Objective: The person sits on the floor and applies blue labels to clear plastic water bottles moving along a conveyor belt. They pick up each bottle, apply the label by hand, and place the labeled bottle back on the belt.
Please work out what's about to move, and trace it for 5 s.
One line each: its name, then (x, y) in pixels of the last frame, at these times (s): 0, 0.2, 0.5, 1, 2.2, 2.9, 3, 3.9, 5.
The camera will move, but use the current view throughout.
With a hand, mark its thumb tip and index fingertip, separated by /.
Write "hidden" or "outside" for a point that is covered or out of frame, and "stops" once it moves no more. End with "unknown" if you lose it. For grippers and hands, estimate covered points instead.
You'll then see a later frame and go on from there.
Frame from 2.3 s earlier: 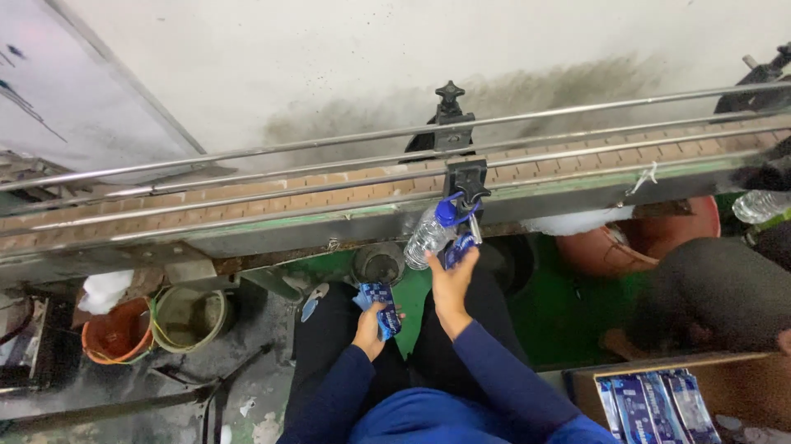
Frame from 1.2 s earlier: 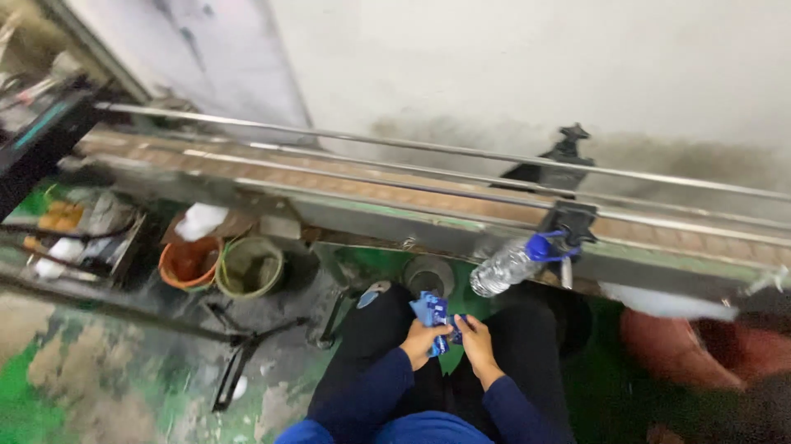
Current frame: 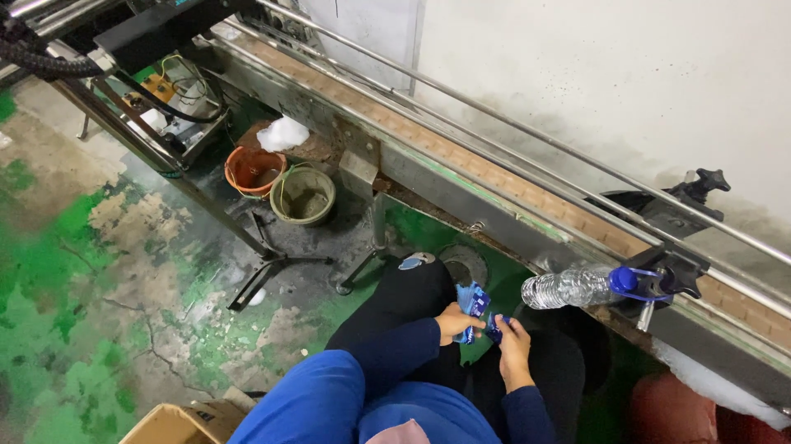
stack of blue labels: (470, 308) (469, 309) (471, 312) (468, 312) (466, 312) (468, 312) (466, 312) (468, 321) (446, 257)
blue sleeve label: (496, 327) (494, 327) (495, 329) (496, 329) (495, 329) (519, 319) (516, 305) (486, 14) outside
left hand: (487, 324)/(476, 319) (486, 326)/(479, 321) (487, 326)/(482, 322) (485, 318)/(481, 323) (482, 316)/(476, 319) (484, 311)/(477, 314) (482, 312)/(478, 316) (474, 325)/(485, 329) (470, 266)/(467, 248)
right hand: (497, 316)/(498, 321) (494, 317)/(495, 321) (494, 318)/(493, 321) (494, 317)/(494, 322) (493, 317)/(497, 328) (516, 314)/(516, 320) (515, 302)/(515, 309) (469, 47)/(477, 45) (470, 271)/(488, 246)

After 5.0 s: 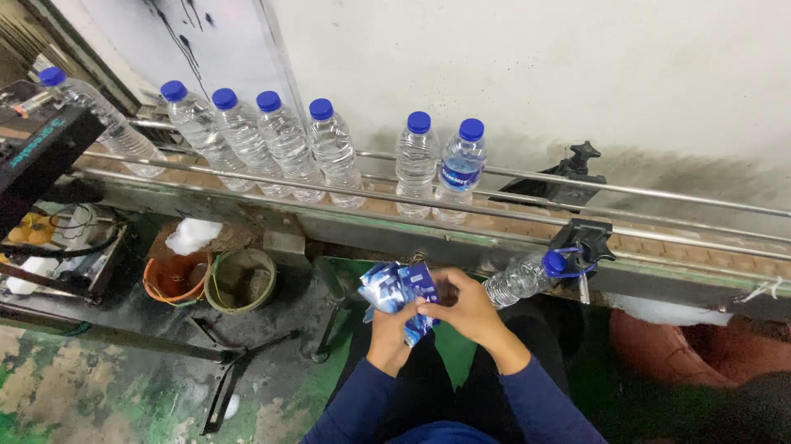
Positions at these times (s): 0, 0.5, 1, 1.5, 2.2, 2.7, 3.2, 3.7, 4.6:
stack of blue labels: (395, 297) (428, 333) (433, 358) (437, 352) (408, 320) (440, 348) (436, 333) (411, 329) (435, 349)
blue sleeve label: (418, 284) (411, 131) (434, 140) (483, 161) (559, 186) stops
blue sleeve label: hidden hidden hidden hidden (455, 316) (519, 139) (564, 185) (628, 193) (628, 193)
blue sleeve label: hidden hidden hidden hidden hidden hidden hidden (470, 282) (529, 176)
left hand: (419, 297)/(411, 280) (440, 320)/(449, 328) (442, 363)/(455, 356) (453, 360)/(447, 340) (425, 317)/(422, 305) (450, 349)/(463, 338) (455, 339)/(442, 320) (422, 324)/(423, 316) (454, 347)/(456, 342)
right hand: (420, 305)/(427, 274) (391, 141)/(390, 134) (415, 149)/(457, 84) (461, 166)/(534, 112) (458, 322)/(468, 323) (493, 145)/(518, 110) (525, 193)/(606, 152) (465, 280)/(454, 276) (479, 195)/(561, 144)

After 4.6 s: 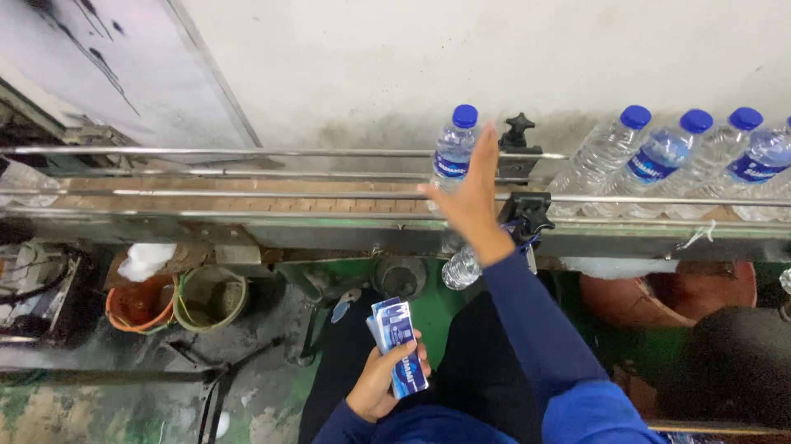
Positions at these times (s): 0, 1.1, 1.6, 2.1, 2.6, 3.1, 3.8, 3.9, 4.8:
stack of blue labels: (397, 345) (417, 337) (417, 334) (409, 328) (414, 321) (410, 324) (418, 335) (421, 334) (411, 331)
blue sleeve label: (452, 165) (593, 185) (593, 185) hidden hidden hidden hidden hidden hidden
blue sleeve label: hidden hidden hidden hidden (416, 328) (418, 299) (345, 138) (345, 151) (679, 209)
left hand: (414, 341)/(417, 335) (433, 329)/(437, 333) (431, 340)/(435, 335) (425, 321)/(428, 328) (433, 330)/(427, 317) (422, 316)/(424, 324) (425, 336)/(435, 334) (426, 339)/(437, 335) (437, 329)/(421, 317)
right hand: (418, 187)/(488, 126) (417, 337)/(422, 297) (416, 374)/(420, 302) (431, 317)/(436, 293) (423, 340)/(425, 317) (433, 283)/(438, 289) (299, 137)/(304, 118) (302, 151)/(305, 107) (411, 284)/(433, 248)

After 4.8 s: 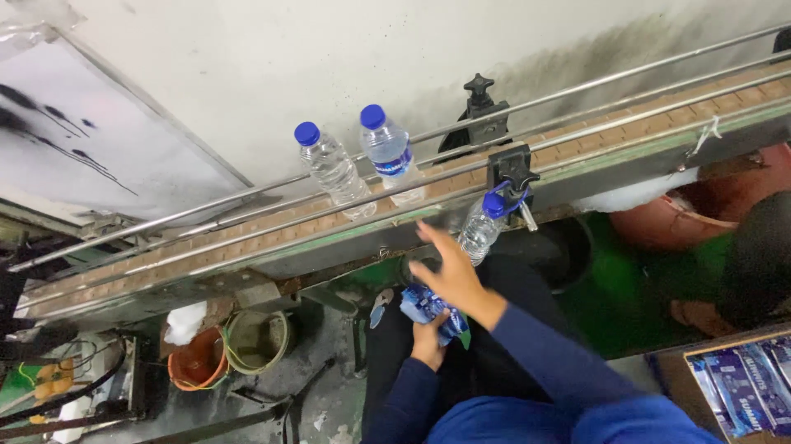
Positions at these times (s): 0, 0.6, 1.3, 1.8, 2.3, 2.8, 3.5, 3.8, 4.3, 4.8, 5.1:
stack of blue labels: (431, 312) (434, 311) (440, 310) (435, 308) (439, 309) (438, 310) (451, 311) (444, 320) (437, 334) (445, 325) (442, 315)
blue sleeve label: hidden (434, 192) (456, 133) (505, 133) (505, 133) (505, 133) hidden hidden hidden hidden hidden
blue sleeve label: hidden hidden hidden (445, 301) (462, 290) (454, 310) (402, 284) (119, 305) (142, 181) (281, 183) (419, 159)
left hand: (454, 304)/(438, 297) (437, 301)/(448, 304) (449, 313)/(452, 305) (462, 305)/(448, 295) (450, 297)/(452, 303) (447, 304)/(451, 304) (462, 309)/(454, 298) (456, 320)/(449, 303) (454, 332)/(448, 314) (457, 326)/(457, 314) (459, 312)/(441, 303)
right hand: (407, 268)/(418, 227) (422, 192)/(427, 202) (434, 145)/(482, 58) (451, 311)/(461, 287) (474, 272)/(472, 275) (462, 291)/(466, 295) (429, 267)/(432, 264) (280, 218)/(279, 214) (197, 177)/(187, 165) (282, 214)/(289, 117) (334, 212)/(341, 127)

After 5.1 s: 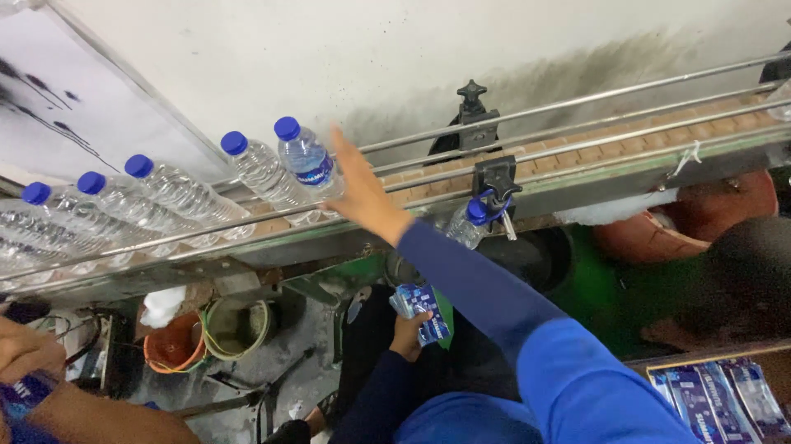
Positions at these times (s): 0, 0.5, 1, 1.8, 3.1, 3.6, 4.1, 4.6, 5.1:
blue sleeve label: hidden (433, 308) (317, 205) (322, 182) (659, 120) stops
blue sleeve label: hidden hidden hidden hidden (329, 144) (716, 78) stops
blue sleeve label: hidden hidden hidden hidden hidden hidden (413, 306) (381, 135) (445, 149)
left hand: (437, 311)/(420, 301) (420, 308)/(416, 299) (416, 313)/(425, 308) (429, 318)/(417, 302) (420, 312)/(431, 306) (431, 318)/(421, 306) (421, 311)/(416, 299) (422, 309)/(431, 308) (433, 319)/(426, 308)
right hand: (319, 206)/(332, 124) (433, 308)/(436, 306) (312, 186)/(310, 179) (333, 189)/(363, 98) (347, 141)/(359, 86) (399, 196)/(439, 144) (428, 305)/(432, 302) (398, 111)/(404, 91) (444, 158)/(507, 75)

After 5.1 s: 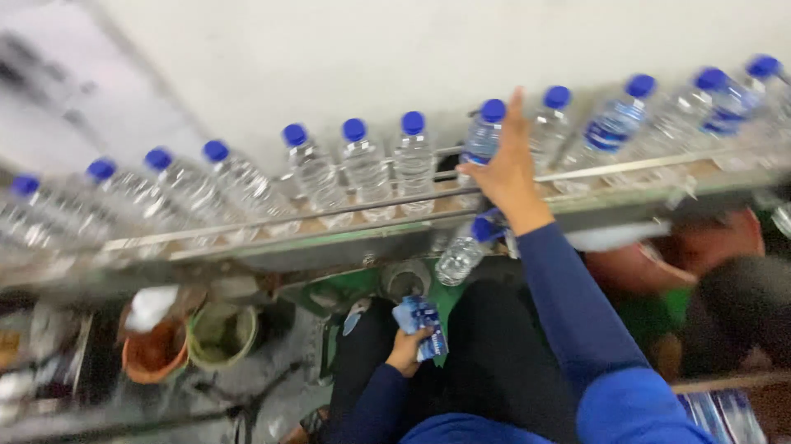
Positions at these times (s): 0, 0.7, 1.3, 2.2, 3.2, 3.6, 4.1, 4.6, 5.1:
stack of blue labels: (421, 327) (404, 319) (411, 323) (398, 316) (388, 304) (388, 303) (397, 315) (407, 307) (405, 298)
blue sleeve label: (480, 152) (753, 79) (753, 79) (753, 79) (753, 79) (753, 79) hidden hidden hidden
blue sleeve label: hidden (426, 304) (442, 130) (620, 101) stops
blue sleeve label: hidden hidden hidden (402, 279) (610, 85) stops
blue sleeve label: hidden hidden hidden hidden hidden (426, 198) (469, 109) (522, 145) (576, 133)
left hand: (433, 329)/(426, 318) (411, 318)/(414, 309) (418, 325)/(428, 318) (406, 312)/(413, 306) (408, 302)/(393, 286) (399, 291)/(404, 283) (408, 303)/(415, 296) (423, 307)/(416, 289) (418, 289)/(419, 284)
right hand: (456, 169)/(521, 93) (428, 297)/(429, 300) (415, 147)/(444, 76) (426, 263)/(428, 270) (439, 225)/(467, 171) (448, 205)/(441, 201) (462, 133)/(468, 73) (496, 164)/(572, 97) (455, 233)/(462, 240)

